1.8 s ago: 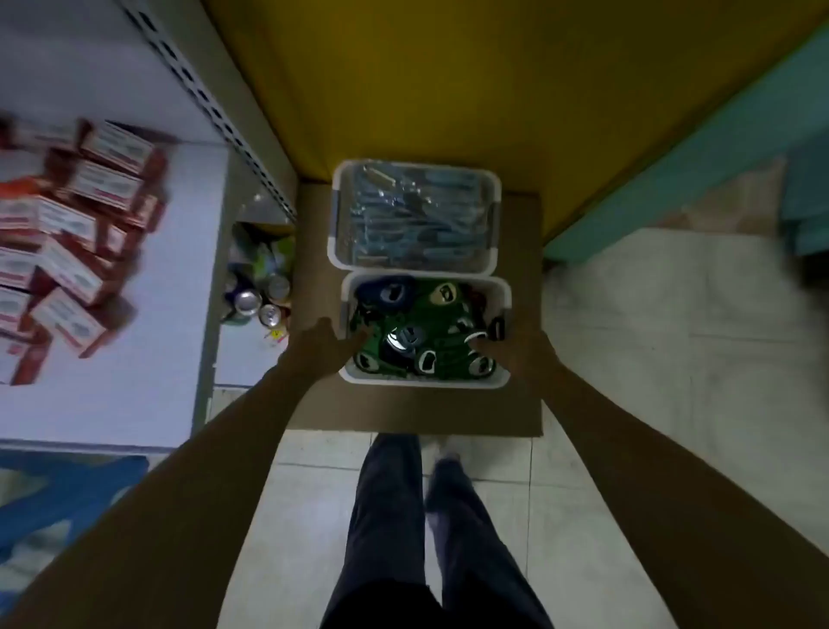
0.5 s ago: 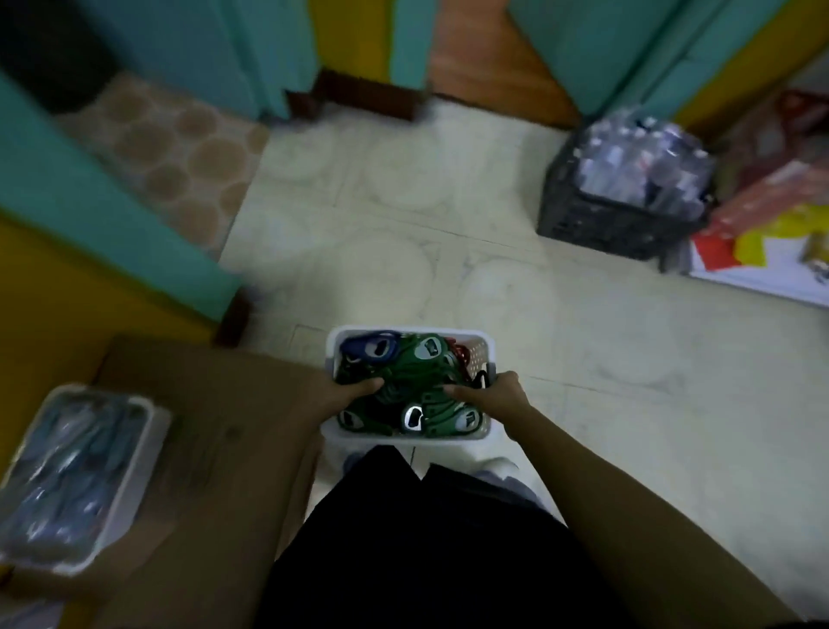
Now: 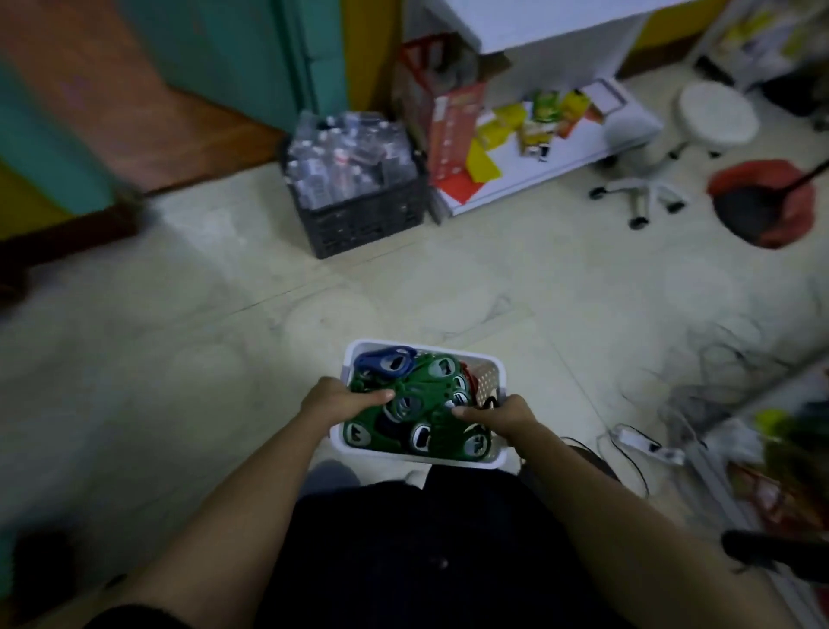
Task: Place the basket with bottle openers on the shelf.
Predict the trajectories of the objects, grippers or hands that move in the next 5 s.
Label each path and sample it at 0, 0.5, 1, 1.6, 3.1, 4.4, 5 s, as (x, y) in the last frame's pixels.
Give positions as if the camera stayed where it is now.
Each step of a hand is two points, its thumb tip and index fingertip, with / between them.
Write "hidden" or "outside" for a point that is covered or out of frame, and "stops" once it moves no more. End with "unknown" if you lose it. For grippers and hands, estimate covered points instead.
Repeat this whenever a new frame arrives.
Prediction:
white perforated opener basket: (420, 403) (541, 230) (638, 128) (782, 12) outside hidden hidden
pile of red, green and black bottle openers: (414, 405) (520, 265) (605, 173) (742, 54) outside hidden hidden
left hand: (395, 392)/(355, 408) (508, 244)/(474, 251) (604, 146)/(565, 152) (737, 21)/(678, 53) outside (641, 53)/(612, 20) (753, 143)/outside
right hand: (454, 413)/(477, 412) (548, 269)/(560, 299) (630, 180)/(628, 214) (785, 44)/(783, 78) outside (637, 31)/(597, 2) (630, 97)/(587, 4)

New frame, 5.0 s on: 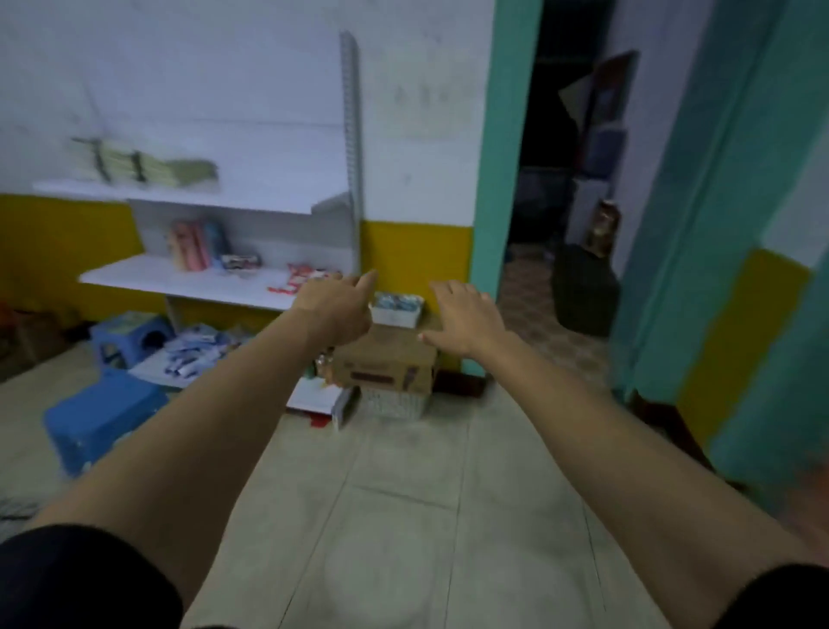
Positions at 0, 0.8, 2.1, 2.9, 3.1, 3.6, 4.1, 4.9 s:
white basket of wrapped blue items: (395, 309) (395, 309) (397, 300) (418, 323) (433, 352) (452, 475) outside hidden
left hand: (371, 313)/(375, 264) (374, 187)/(376, 160) (376, 304)/(366, 307) (415, 315)/(413, 323) (437, 332)/(440, 348) (473, 452)/(482, 467) outside unknown
right hand: (417, 332)/(431, 281) (402, 187)/(408, 163) (409, 306)/(414, 309) (436, 322)/(439, 346) (445, 356)/(443, 386) (443, 477)/(419, 523) outside unknown

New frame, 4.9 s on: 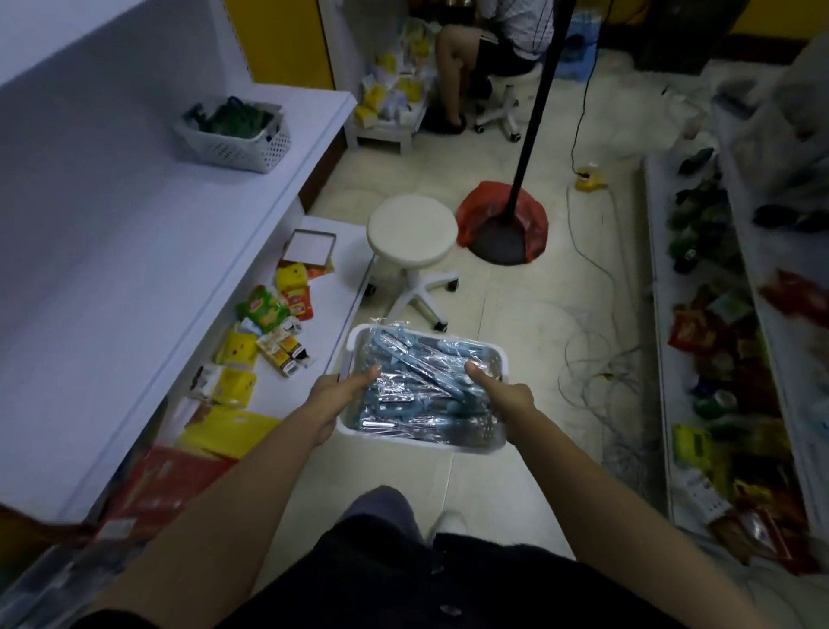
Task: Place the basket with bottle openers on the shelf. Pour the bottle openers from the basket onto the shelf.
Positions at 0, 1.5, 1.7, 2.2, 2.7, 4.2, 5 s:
white perforated opener basket: (236, 135) (236, 135) (236, 135) (222, 168) (217, 167) (231, 153) (170, 181)
white basket of wrapped blue items: (424, 388) (372, 84) (333, 62) (272, 89) stops
pile of red, green and black bottle openers: (233, 119) (233, 119) (234, 122) (221, 157) (211, 151) (220, 140) (148, 188)
left hand: (381, 366)/(362, 380) (324, 28)/(317, 50) (303, 55)/(279, 46) (290, 114)/(268, 110) (241, 122)/(221, 125) (222, 142)/(221, 148) (183, 169)/(147, 171)
right hand: (465, 362)/(490, 385) (414, 75)/(411, 74) (373, 61)/(374, 56) (295, 83)/(295, 92) (266, 115)/(267, 123) (269, 112)/(269, 99) (186, 176)/(186, 135)

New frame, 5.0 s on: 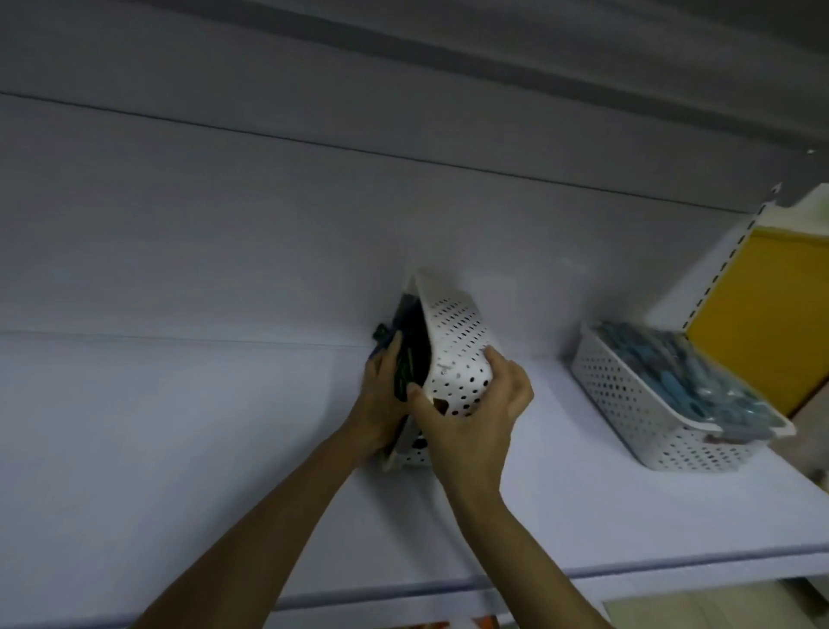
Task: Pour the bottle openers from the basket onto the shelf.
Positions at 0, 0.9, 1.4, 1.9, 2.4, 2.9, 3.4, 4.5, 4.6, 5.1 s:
white perforated opener basket: (440, 363) (404, 364) (403, 344) (403, 325) (579, 392) (631, 406) (618, 396) (561, 384) (562, 387) (570, 395)
pile of red, green and black bottle openers: (407, 350) (311, 367) (321, 378) (330, 387) (370, 396) (373, 390) (364, 395) (371, 387) (366, 391) (369, 417)
left hand: (436, 375)/(405, 338) (364, 469)/(385, 399) unknown
right hand: (408, 391)/(482, 347) (353, 388)/(425, 337) unknown

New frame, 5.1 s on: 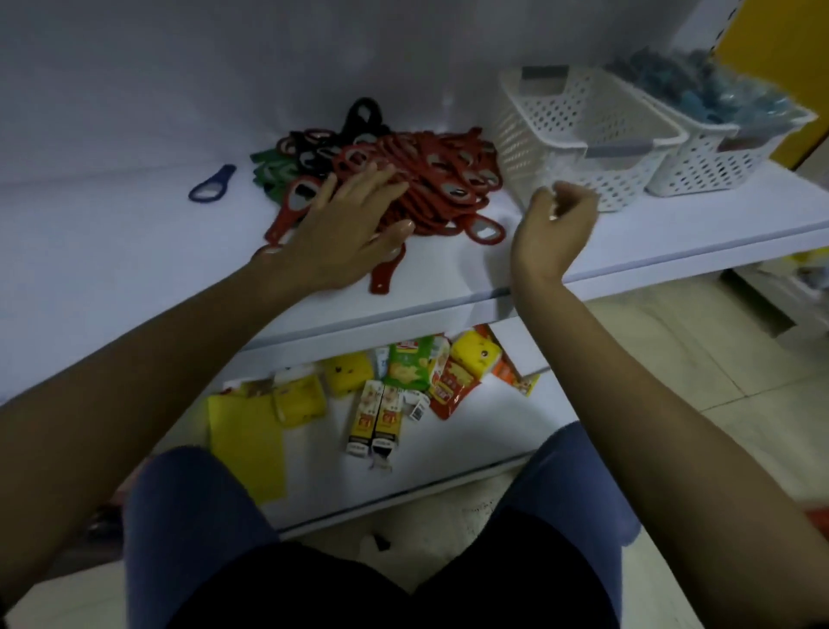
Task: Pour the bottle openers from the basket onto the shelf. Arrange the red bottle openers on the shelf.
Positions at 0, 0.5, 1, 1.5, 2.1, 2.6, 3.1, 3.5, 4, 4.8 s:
pile of red, green and black bottle openers: (389, 175) (376, 183) (376, 173) (368, 166) (356, 174) (356, 171) (362, 176) stops
red bottle opener: (385, 270) (386, 250) hidden hidden hidden hidden (253, 177) (168, 168) (183, 153) (143, 158)
red bottle opener: (266, 253) (266, 253) (266, 253) (266, 253) (266, 253) (266, 253) (266, 253) (244, 244) (232, 243) (150, 150)
red bottle opener: (295, 208) (295, 208) (265, 191) (222, 202) (222, 202) (222, 202) (222, 202) (222, 202) (222, 202) (196, 212)
left hand: (405, 223)/(401, 177) (367, 279)/(336, 218) (339, 240)/(318, 194) (335, 239)/(318, 190) (285, 234)/(291, 199) (288, 224)/(299, 187) (250, 193)/(233, 141) (149, 164)/(157, 165) (163, 155)/(172, 147) (150, 155)/(147, 142)
right hand: (545, 195)/(555, 193) (376, 239)/(399, 212) (361, 228)/(404, 181) (363, 227)/(401, 181) (373, 169)/(372, 161) (382, 189)/(377, 189) (203, 129)/(207, 170) (225, 201)/(237, 211) (212, 235)/(219, 232) (197, 207)/(199, 194)

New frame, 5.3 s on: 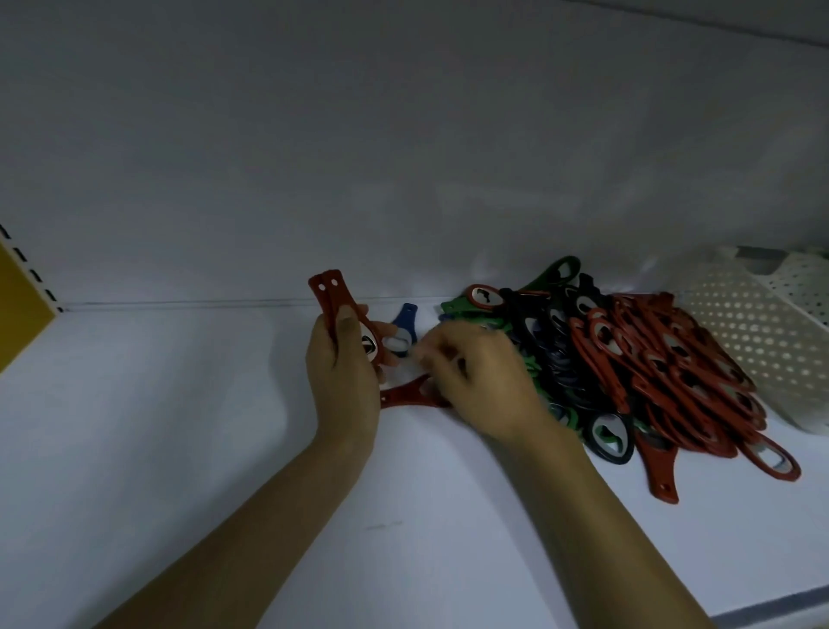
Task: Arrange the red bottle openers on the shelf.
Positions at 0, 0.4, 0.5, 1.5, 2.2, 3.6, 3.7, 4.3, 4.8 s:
red bottle opener: (324, 303) (357, 301) (379, 305) (386, 314) (363, 319) (429, 334) (440, 339) (648, 384) (573, 381)
red bottle opener: (350, 318) (383, 304) (400, 305) (393, 317) (375, 321) hidden hidden hidden hidden
red bottle opener: (414, 393) (445, 335) (460, 334) (398, 321) (387, 319) hidden hidden hidden hidden
left hand: (343, 309)/(367, 307) (372, 311)/(396, 309) (400, 311)/(419, 312) (409, 323)/(416, 318) (402, 324)/(407, 315) (441, 360)/(448, 318) (459, 367)/(469, 331) (690, 420)/(696, 400) (579, 361)/(612, 393)
right hand: (410, 346)/(420, 355) (451, 317)/(445, 342) (480, 302)/(460, 306) (465, 297)/(481, 294) (438, 359)/(404, 344) (398, 313)/(422, 264) (429, 309)/(427, 279) (686, 326)/(668, 308) (615, 405)/(623, 394)

